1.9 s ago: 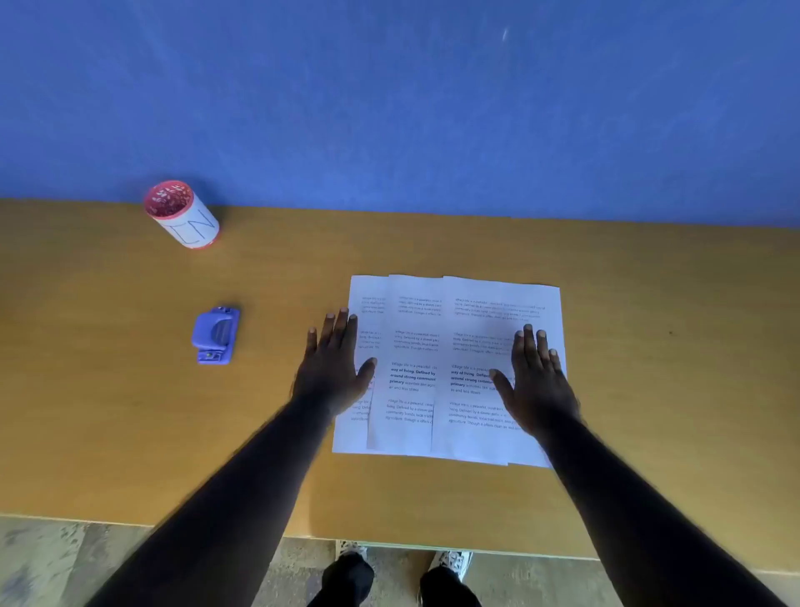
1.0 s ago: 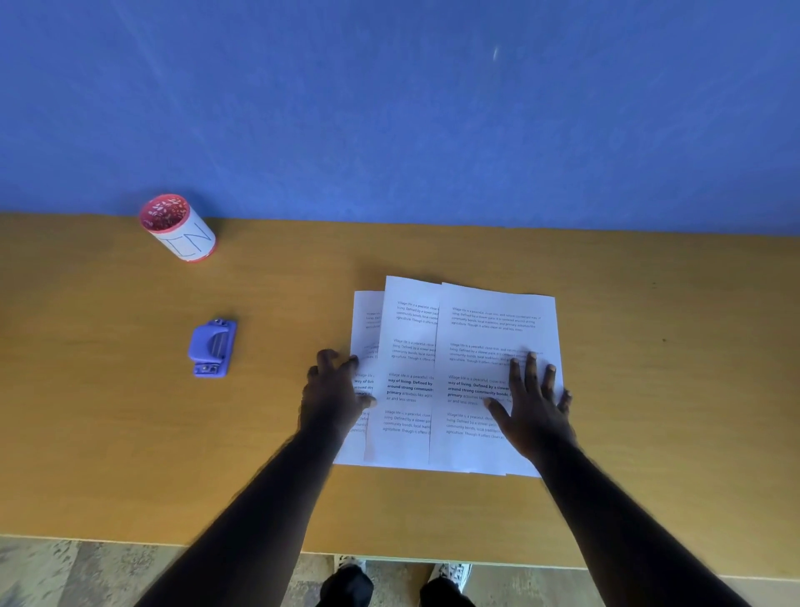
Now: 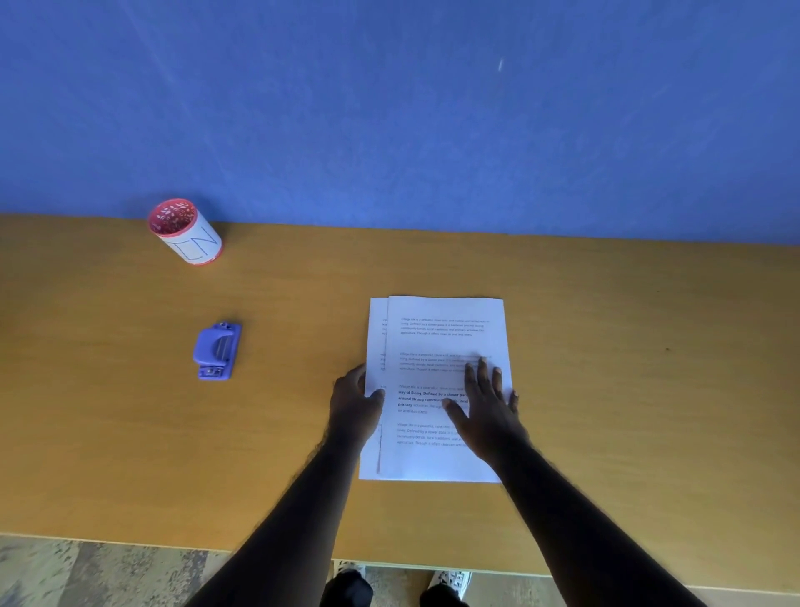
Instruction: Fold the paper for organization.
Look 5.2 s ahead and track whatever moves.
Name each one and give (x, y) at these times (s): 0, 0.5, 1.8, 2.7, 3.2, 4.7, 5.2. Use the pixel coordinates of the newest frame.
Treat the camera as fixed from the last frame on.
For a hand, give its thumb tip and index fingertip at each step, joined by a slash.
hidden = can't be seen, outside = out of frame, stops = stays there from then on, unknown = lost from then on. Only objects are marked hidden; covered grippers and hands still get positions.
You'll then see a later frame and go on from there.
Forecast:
stack of printed white paper sheets: (438, 386) (438, 385) (435, 290) (428, 317) (429, 323) (416, 337) (404, 326)
left hand: (380, 392)/(382, 369) (382, 401)/(376, 371) (366, 314)/(375, 294) (369, 326)/(377, 307) (371, 327)/(378, 312) (331, 348)/(332, 334) (326, 348)/(331, 340)
right hand: (447, 398)/(471, 362) (452, 388)/(479, 351) (497, 323)/(487, 306) (485, 333)/(482, 317) (483, 337)/(482, 319) (490, 364)/(493, 360) (494, 350)/(521, 325)

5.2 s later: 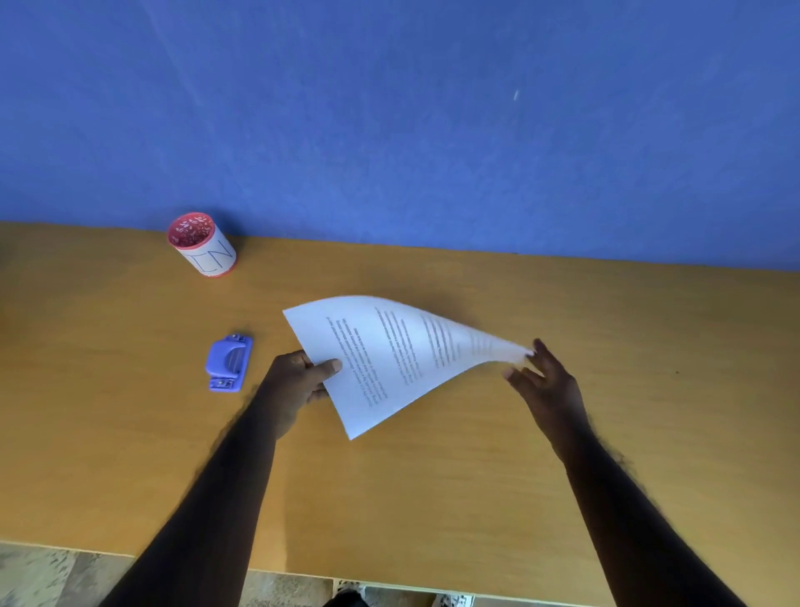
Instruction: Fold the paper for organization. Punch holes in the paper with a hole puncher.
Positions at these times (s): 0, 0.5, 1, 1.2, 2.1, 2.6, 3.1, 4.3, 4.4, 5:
stack of printed white paper sheets: (415, 343) (446, 345) (444, 322) (437, 326) (406, 314) (433, 338) (425, 328) (398, 335) (396, 337) (391, 359)
left hand: (338, 364)/(342, 355) (392, 401)/(393, 387) (369, 322)/(376, 319) (365, 319)/(371, 309) (366, 352)/(366, 353) (318, 333)/(328, 325) (331, 336)/(338, 317) (386, 416)/(380, 403) (381, 424)/(375, 407) (216, 353)/(208, 354)
right hand: (504, 369)/(530, 345) (479, 367)/(474, 355) (485, 352)/(477, 340) (484, 351)/(481, 332) (469, 363)/(477, 355) (506, 365)/(500, 355) (515, 349)/(507, 333) (442, 359)/(434, 352) (442, 362)/(433, 354) (433, 378)/(426, 376)

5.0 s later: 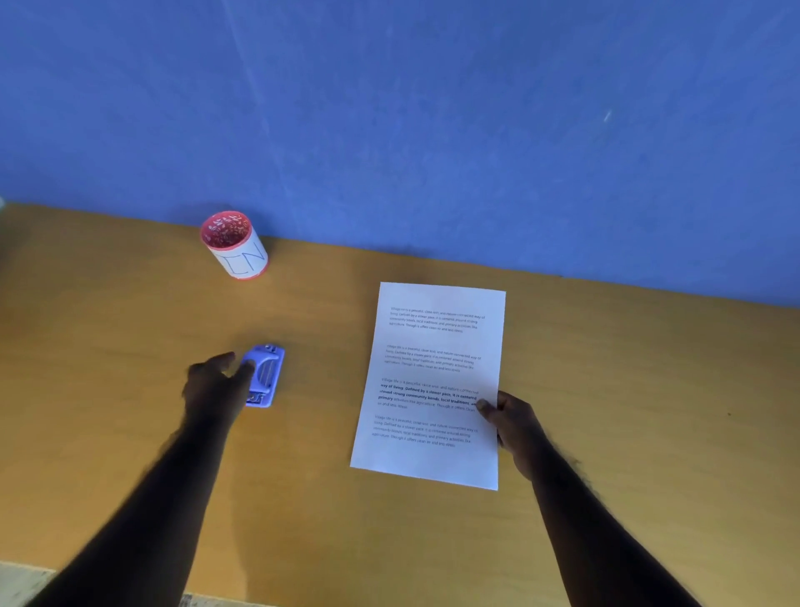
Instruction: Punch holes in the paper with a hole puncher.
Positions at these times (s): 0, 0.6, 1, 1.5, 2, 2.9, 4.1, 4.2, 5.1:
stack of printed white paper sheets: (432, 380) (436, 381) (437, 379) (438, 380) (435, 380) (436, 381) (440, 380) (451, 370) (503, 339)
purple hole puncher: (261, 374) (312, 364) (350, 364) (369, 366) (370, 367) (351, 367) (261, 363) stops
left hand: (247, 364)/(237, 363) (304, 360)/(305, 368) (343, 356)/(346, 367) (363, 358)/(365, 364) (369, 365)/(368, 363) (349, 360)/(346, 363) (330, 338)/(315, 311) (376, 345)/(356, 319) (431, 337)/(435, 334)
right hand: (478, 405)/(470, 402) (479, 405)/(473, 400) (479, 405)/(473, 402) (479, 404)/(473, 400) (478, 404)/(472, 400) (479, 405)/(472, 402) (485, 403)/(478, 399) (496, 399)/(488, 394) (542, 369)/(545, 363)

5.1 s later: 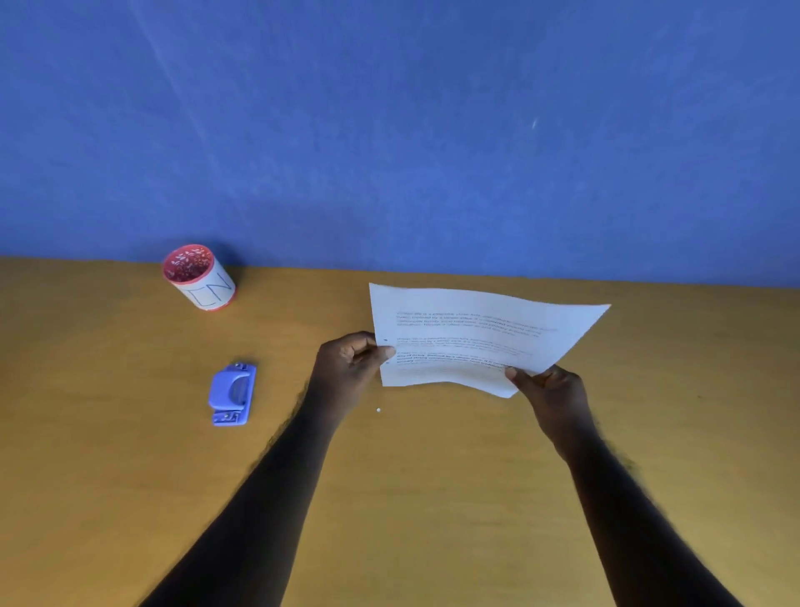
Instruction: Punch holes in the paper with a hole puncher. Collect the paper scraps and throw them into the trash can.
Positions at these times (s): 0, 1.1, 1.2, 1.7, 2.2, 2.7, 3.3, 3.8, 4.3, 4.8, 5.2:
stack of printed white paper sheets: (462, 345) (609, 367) (613, 375) (609, 381) stops
tiny white paper scraps: (379, 409) (379, 409) (379, 409) (379, 409) (379, 409) (379, 409) (379, 409) (339, 385) (336, 372) stops
left hand: (390, 350)/(394, 347) (547, 364)/(543, 352) (553, 368)/(552, 357) (550, 371)/(546, 348) (489, 355)/(481, 340) (321, 370)/(346, 347) (318, 395)/(331, 377) (326, 385)/(326, 369) (315, 382)/(314, 388) (322, 379)/(318, 379) (323, 380)/(320, 380)
right hand: (505, 371)/(507, 365) (670, 393)/(665, 381) (672, 397)/(668, 386) (668, 409)/(667, 384) (635, 395)/(632, 374) (437, 415)/(431, 393) (360, 425)/(361, 404) (344, 416)/(346, 399) (348, 402)/(350, 395) (350, 399)/(347, 396) (346, 407)/(346, 405)

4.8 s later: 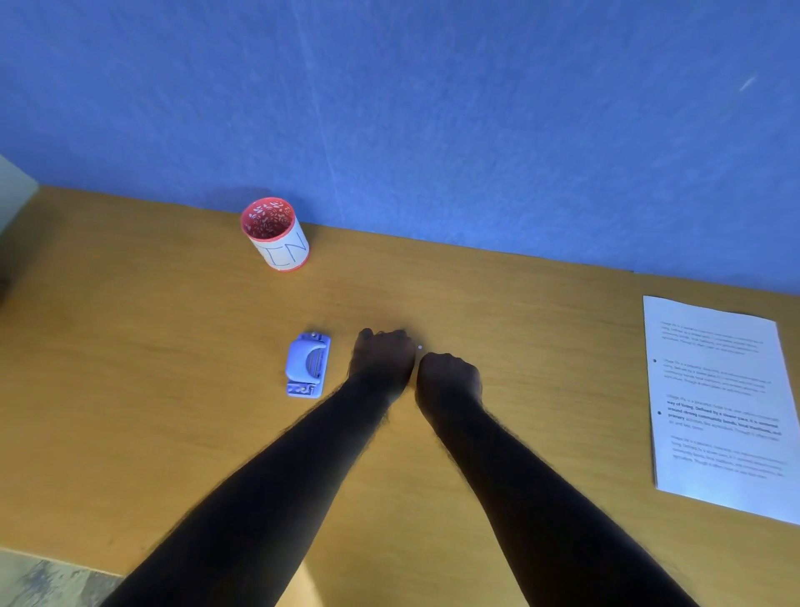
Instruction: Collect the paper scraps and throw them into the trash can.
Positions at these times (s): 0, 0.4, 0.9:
tiny white paper scraps: (420, 350) (421, 355) (420, 372)
left hand: (402, 361)/(398, 361) (404, 362)/(400, 361) (352, 338)/(352, 339)
right hand: (431, 386)/(432, 384) (426, 394)/(427, 392) (439, 356)/(435, 361)

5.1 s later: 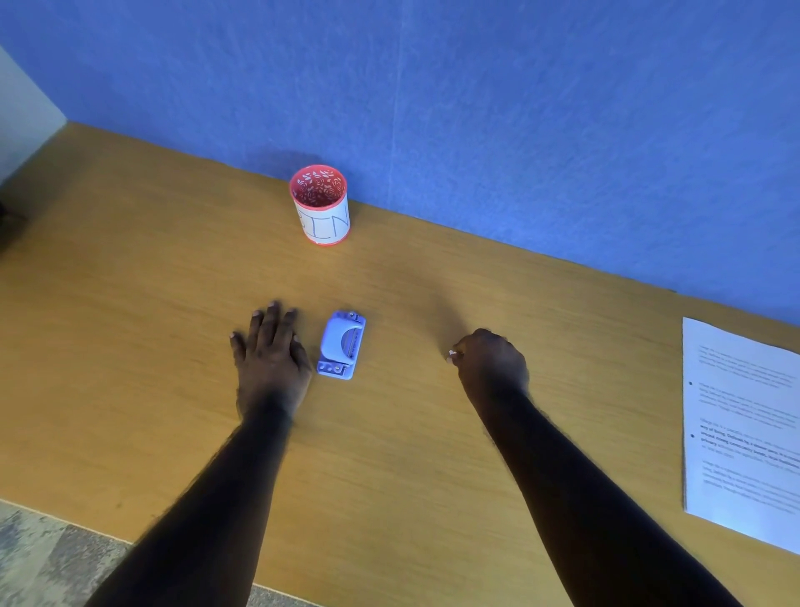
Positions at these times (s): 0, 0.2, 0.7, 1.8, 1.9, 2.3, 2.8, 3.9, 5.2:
tiny white paper scraps: (452, 354) (452, 353) hidden (396, 217) (359, 198) (323, 172) (350, 224) (368, 266) (380, 250)
right hand: (460, 356)/(467, 350) (456, 352)/(469, 351) (457, 357)/(460, 354) (395, 216)/(394, 229) (366, 192)/(365, 207) (327, 168)/(325, 166) (377, 218)/(374, 223) (382, 268)/(377, 264) (381, 249)/(395, 258)

